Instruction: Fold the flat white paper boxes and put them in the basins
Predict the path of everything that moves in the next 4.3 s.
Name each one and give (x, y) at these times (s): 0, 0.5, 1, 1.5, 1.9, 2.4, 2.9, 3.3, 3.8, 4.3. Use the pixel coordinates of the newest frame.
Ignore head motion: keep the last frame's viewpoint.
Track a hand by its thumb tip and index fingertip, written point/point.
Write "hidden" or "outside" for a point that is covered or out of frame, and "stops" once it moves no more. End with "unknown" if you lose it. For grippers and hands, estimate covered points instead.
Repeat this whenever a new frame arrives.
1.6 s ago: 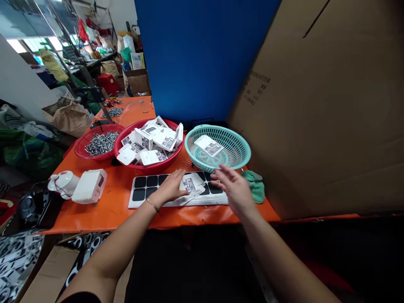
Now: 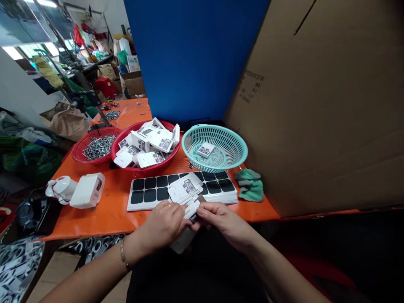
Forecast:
white printed paper box: (188, 221) (192, 214) (188, 225) (190, 228) (192, 255) (194, 267) (195, 263) (211, 149) (207, 145) (207, 145)
white printed paper box: (186, 187) (186, 187) (186, 187) (186, 187) (186, 187) (186, 187) (186, 187) (186, 187) (187, 185) (194, 195)
left hand: (188, 219)/(186, 213) (189, 229)/(194, 218) (181, 211)/(183, 228) (184, 220)/(177, 199) (187, 237)/(187, 239) (189, 243)/(192, 242) (190, 247)/(195, 244) (180, 195)/(177, 179) (185, 197)/(183, 178) (186, 203)/(190, 187)
right hand: (195, 207)/(192, 220) (191, 211)/(189, 225) (192, 211)/(187, 213) (195, 234)/(195, 199) (200, 257)/(193, 233) (195, 242)/(193, 240) (197, 241)/(194, 240) (218, 171)/(220, 165) (187, 178)/(188, 179) (195, 197)/(193, 205)

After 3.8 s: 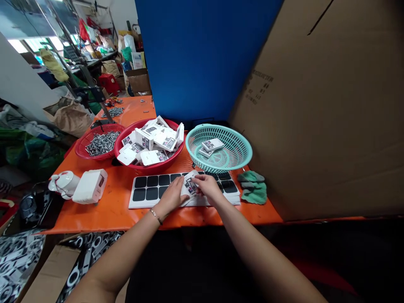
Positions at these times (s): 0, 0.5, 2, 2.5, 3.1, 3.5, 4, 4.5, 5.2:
white printed paper box: (191, 185) (200, 195) (204, 259) (208, 269) (218, 141) (227, 150) stops
white printed paper box: hidden (193, 186) (193, 186) (193, 186) (193, 186) (189, 186) (200, 194) (195, 212) (197, 246)
left hand: (187, 197)/(187, 177) (190, 203)/(195, 187) (194, 239)/(195, 236) (198, 239)/(194, 236) (187, 193)/(183, 176) (186, 197)/(184, 177) (185, 195)/(196, 186) (184, 204)/(183, 219) (190, 235)/(186, 220)
right hand: (190, 178)/(191, 179) (200, 198)/(197, 205) (202, 235)/(201, 237) (199, 236)/(200, 238) (219, 166)/(221, 160) (189, 178)/(190, 176) (200, 200)/(193, 203) (203, 207)/(198, 204) (202, 238)/(197, 217)

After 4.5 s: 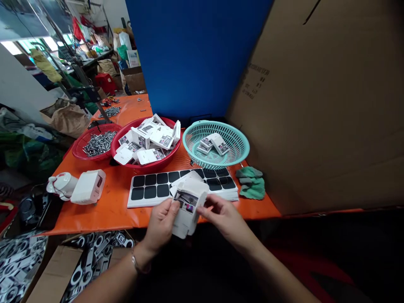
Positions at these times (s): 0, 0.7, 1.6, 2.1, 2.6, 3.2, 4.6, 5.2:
white printed paper box: (188, 209) (192, 242) (197, 264) (197, 234) (214, 135) stops
white printed paper box: (190, 179) (190, 179) (190, 179) (190, 179) (189, 183) (188, 209) (199, 225) (196, 215)
left hand: (180, 201)/(180, 215) (186, 231)/(183, 217) (192, 233)/(188, 233) (182, 221)/(184, 209) (186, 194)/(186, 178) (180, 187)/(185, 182) (186, 229)/(192, 217) (183, 218)/(188, 214)
right hand: (198, 203)/(194, 200) (199, 233)/(193, 214) (193, 229)/(193, 235) (209, 212)/(206, 208) (189, 184)/(190, 179) (192, 190)/(192, 191) (193, 232)/(184, 229) (202, 205)/(194, 215)

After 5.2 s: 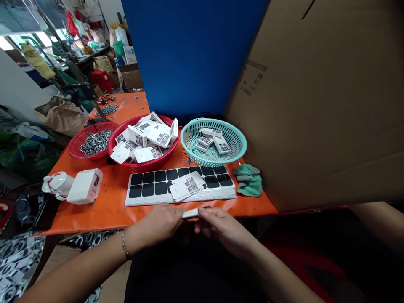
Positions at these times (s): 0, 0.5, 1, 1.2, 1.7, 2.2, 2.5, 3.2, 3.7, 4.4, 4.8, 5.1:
white printed paper box: (193, 214) (190, 228) (194, 249) (197, 252) (194, 256) (191, 262) (210, 135) (204, 130) stops
white printed paper box: (187, 185) (187, 185) (187, 185) (187, 185) (187, 185) (187, 185) (187, 185) (188, 183) (189, 209) (186, 224) (187, 242) (188, 252)
left hand: (181, 217)/(185, 213) (184, 208)/(184, 224) (189, 234)/(185, 230) (192, 234)/(191, 229) (190, 228)/(190, 229) (184, 240)/(187, 236) (181, 192)/(179, 175) (183, 192)/(185, 176) (188, 208)/(189, 195) (181, 209)/(182, 225) (183, 230)/(181, 219) (185, 236)/(182, 236)
right hand: (199, 204)/(192, 214) (193, 214)/(192, 211) (198, 234)/(196, 228) (203, 231)/(202, 228) (193, 228)/(192, 228) (193, 241)/(189, 236) (205, 174)/(207, 165) (190, 181)/(194, 184) (192, 203)/(190, 213) (190, 211)/(188, 209) (194, 232)/(191, 220) (193, 228)/(193, 229)

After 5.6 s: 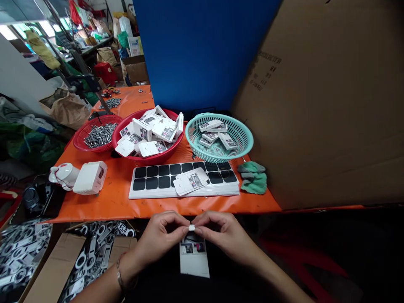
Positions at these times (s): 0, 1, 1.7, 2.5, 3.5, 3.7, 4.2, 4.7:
white printed paper box: (194, 251) (214, 130) (223, 134) stops
white printed paper box: (191, 180) (191, 180) (193, 181) (194, 204) (189, 236) (191, 237) (189, 243) (188, 247)
left hand: (189, 227)/(190, 227) (178, 190)/(178, 176) (184, 188)/(187, 173) (188, 208)/(187, 211) (187, 222)/(186, 223) (186, 222)/(187, 226) (186, 223)/(187, 223) (183, 235)/(188, 231)
right hand: (194, 228)/(194, 227) (215, 163)/(218, 156) (193, 179)/(196, 181) (195, 201)/(189, 209) (196, 231)/(193, 222) (195, 223)/(192, 222) (189, 222)/(187, 224) (189, 233)/(186, 229)

